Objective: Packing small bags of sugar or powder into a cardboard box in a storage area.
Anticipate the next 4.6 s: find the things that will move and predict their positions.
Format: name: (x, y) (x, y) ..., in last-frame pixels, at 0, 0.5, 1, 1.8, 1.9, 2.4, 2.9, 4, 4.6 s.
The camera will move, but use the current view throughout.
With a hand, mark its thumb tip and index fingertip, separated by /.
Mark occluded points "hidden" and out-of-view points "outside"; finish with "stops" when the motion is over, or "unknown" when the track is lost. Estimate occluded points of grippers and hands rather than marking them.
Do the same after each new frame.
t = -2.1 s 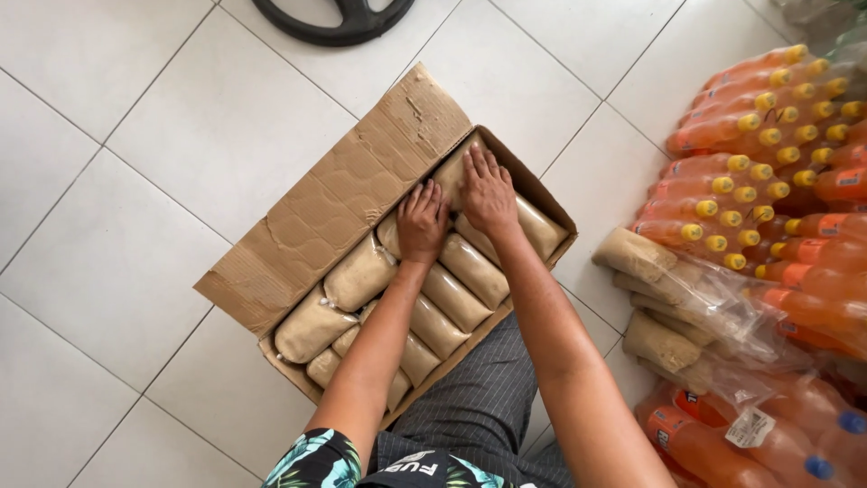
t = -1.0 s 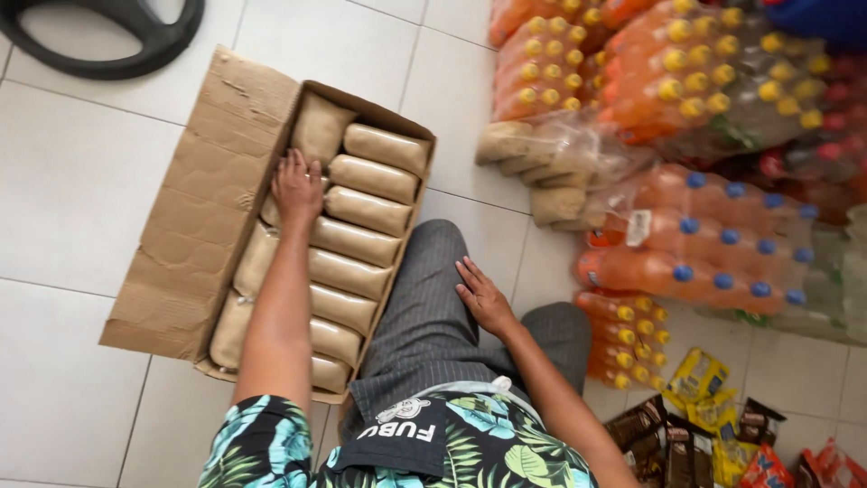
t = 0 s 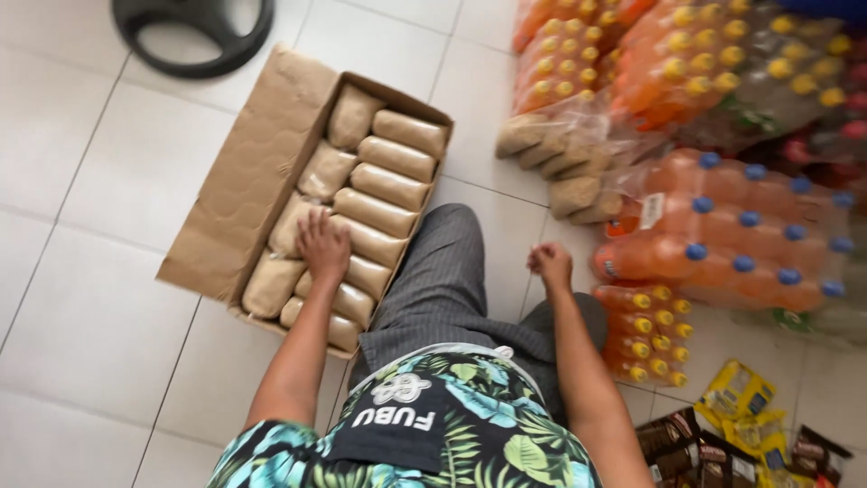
small clear plastic bag of brown sugar: (576, 195) (575, 187) (544, 270) (514, 300) (513, 302) (512, 294) (513, 300) (526, 309) (542, 377)
left hand: (347, 226)/(323, 209) (356, 241)/(333, 221) (525, 255)/(524, 224) (501, 288)/(495, 285) (504, 293)/(500, 291) (505, 283)/(513, 277) (508, 290)/(511, 285) (519, 342)/(570, 283) (626, 393)/(619, 415)
right hand: (533, 247)/(533, 251) (609, 187)/(614, 182) (578, 257)/(586, 261) (545, 319)/(549, 323) (544, 320)/(551, 323) (543, 311)/(543, 313) (544, 316)/(547, 318) (544, 318)/(541, 314) (715, 272)/(652, 277)

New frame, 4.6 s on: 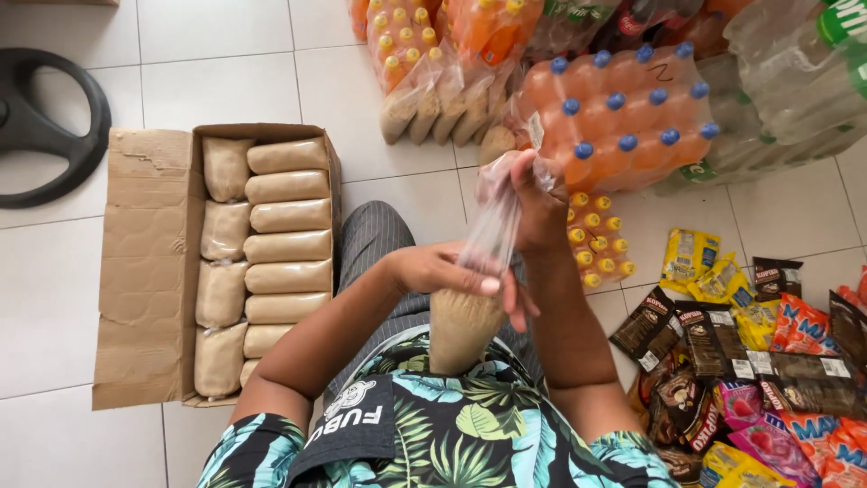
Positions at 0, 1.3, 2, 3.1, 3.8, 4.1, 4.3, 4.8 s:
small clear plastic bag of brown sugar: (463, 323) (439, 310) (463, 314) (456, 331) (465, 311) (448, 273) (439, 254) (456, 217)
left hand: (495, 296)/(508, 318) (474, 282)/(486, 296) (483, 308)/(479, 305) (487, 287)/(495, 309) (489, 244)/(481, 279) (432, 198)/(433, 235) (413, 172)/(419, 209) (410, 156)/(422, 179)
right hand: (531, 158)/(498, 189) (510, 195)/(490, 242) (479, 262)/(472, 232) (509, 209)/(489, 234) (526, 134)/(506, 148) (500, 180)/(466, 190) (480, 242)/(413, 270) (460, 248)/(455, 225)

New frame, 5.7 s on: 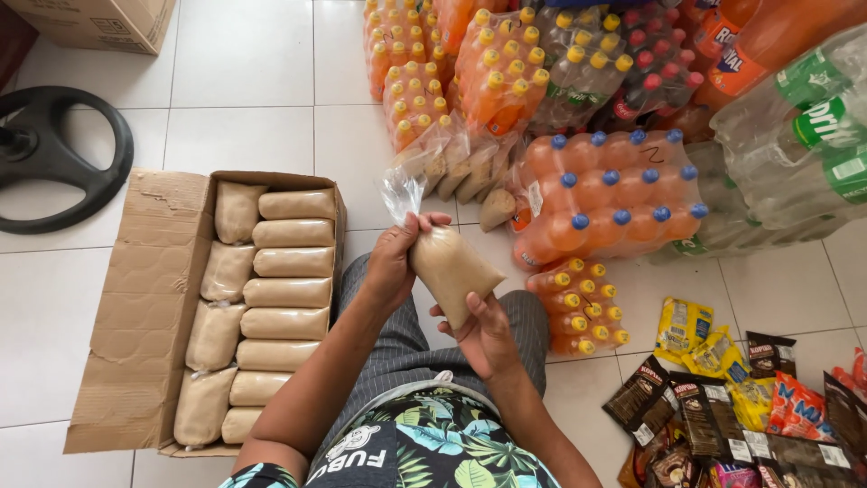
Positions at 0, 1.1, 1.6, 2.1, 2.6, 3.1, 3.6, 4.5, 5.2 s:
small clear plastic bag of brown sugar: (454, 271) (448, 275) (454, 318) (395, 359) (396, 356) (398, 348) stops
left hand: (408, 215)/(426, 234) (415, 233)/(430, 255) (465, 325)/(447, 334) (434, 330)/(423, 350) (431, 318)/(427, 341) (435, 316)/(440, 321) stops
right hand: (474, 294)/(451, 276) (449, 316)/(477, 286) (493, 285)/(457, 280) (557, 249)/(539, 241) (480, 278)/(464, 317) (455, 264)/(437, 288) (457, 300)/(452, 301) (456, 289)/(441, 283) (455, 300)/(444, 291)

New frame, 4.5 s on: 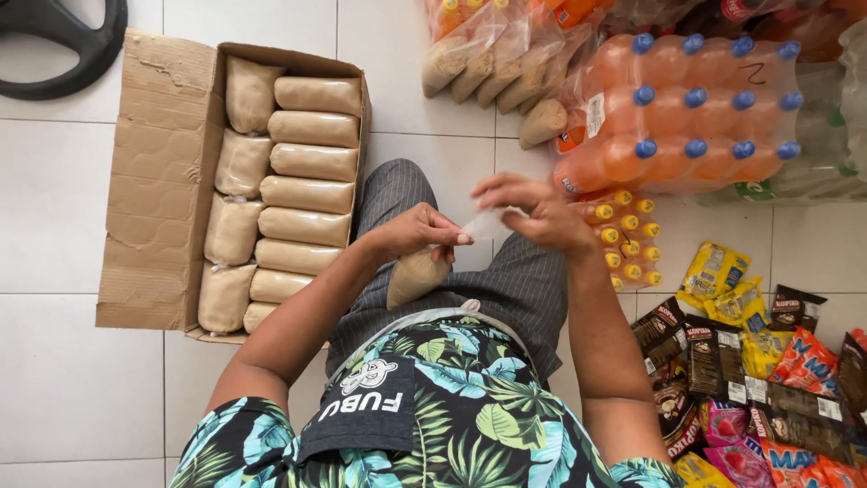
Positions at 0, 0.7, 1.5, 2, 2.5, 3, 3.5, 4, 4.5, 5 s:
small clear plastic bag of brown sugar: (417, 275) (415, 276) (472, 278) (500, 348) (472, 222) (452, 196) (442, 199) (415, 253) stops
left hand: (464, 237)/(467, 247) (464, 238)/(467, 249) (484, 303)/(508, 225) (489, 316)/(507, 304) (468, 221)/(451, 227) (442, 203)/(443, 209) (433, 205)/(428, 212) (427, 221)/(417, 222) (427, 225)/(421, 229) (429, 218)/(425, 221)
right hand: (495, 221)/(480, 214) (494, 235)/(482, 223) (517, 277)/(508, 268) (572, 259)/(577, 247) (482, 224)/(482, 237) (450, 222)/(453, 220) (434, 242)/(434, 236) (440, 222)/(420, 211) (433, 230)/(428, 213) (432, 226)/(433, 213)

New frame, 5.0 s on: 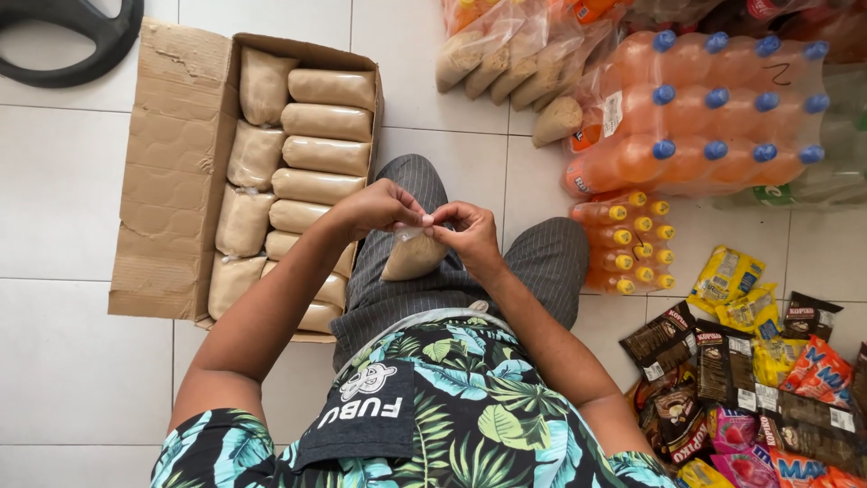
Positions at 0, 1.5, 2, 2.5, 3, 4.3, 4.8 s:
small clear plastic bag of brown sugar: (413, 255) (402, 258) (403, 258) (402, 260) (401, 260) (413, 248) (460, 236)
left hand: (426, 222)/(422, 225) (408, 222)/(411, 215) (415, 232)/(412, 229) (417, 230)/(407, 241) (418, 224)/(408, 241) (414, 197)/(409, 212) (465, 229)/(452, 204)
right hand: (428, 231)/(429, 217) (424, 228)/(424, 225) (427, 230)/(421, 228) (419, 247)/(417, 234) (412, 245)/(417, 231) (423, 281)/(416, 220) (473, 232)/(462, 214)

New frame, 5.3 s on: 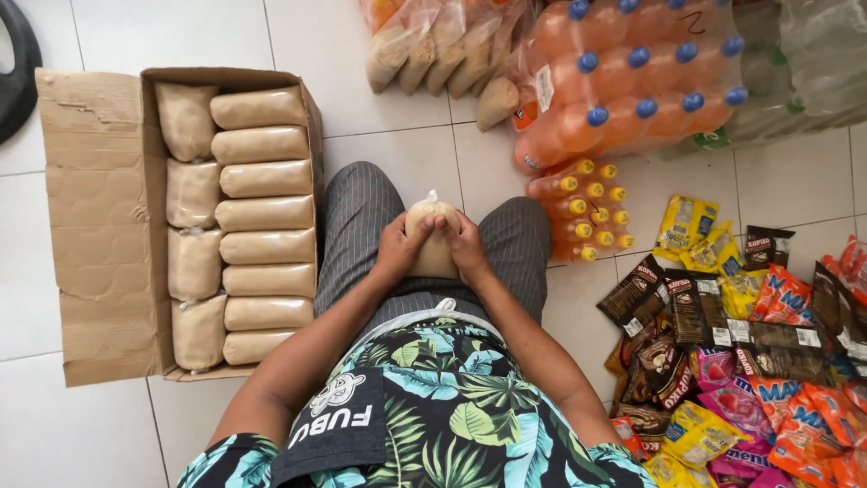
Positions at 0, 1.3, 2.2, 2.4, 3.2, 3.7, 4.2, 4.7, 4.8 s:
small clear plastic bag of brown sugar: (432, 239) (439, 221) (416, 226) (416, 225) (309, 266) (273, 340) (265, 346) (165, 361) (162, 363)
left hand: (433, 219)/(431, 217) (437, 225)/(422, 230) (419, 220)/(419, 218) (411, 214)/(411, 214) (267, 268)/(278, 255) (237, 354)/(243, 360) (242, 349)/(211, 357) (167, 381)/(163, 394) (166, 384)/(151, 401)
right hand: (442, 218)/(433, 210) (450, 216)/(442, 211) (430, 231)/(424, 228) (435, 226)/(422, 226) (338, 266)/(344, 259) (303, 327)/(298, 308) (298, 331)/(293, 315) (203, 346)/(167, 335) (210, 349)/(168, 336)

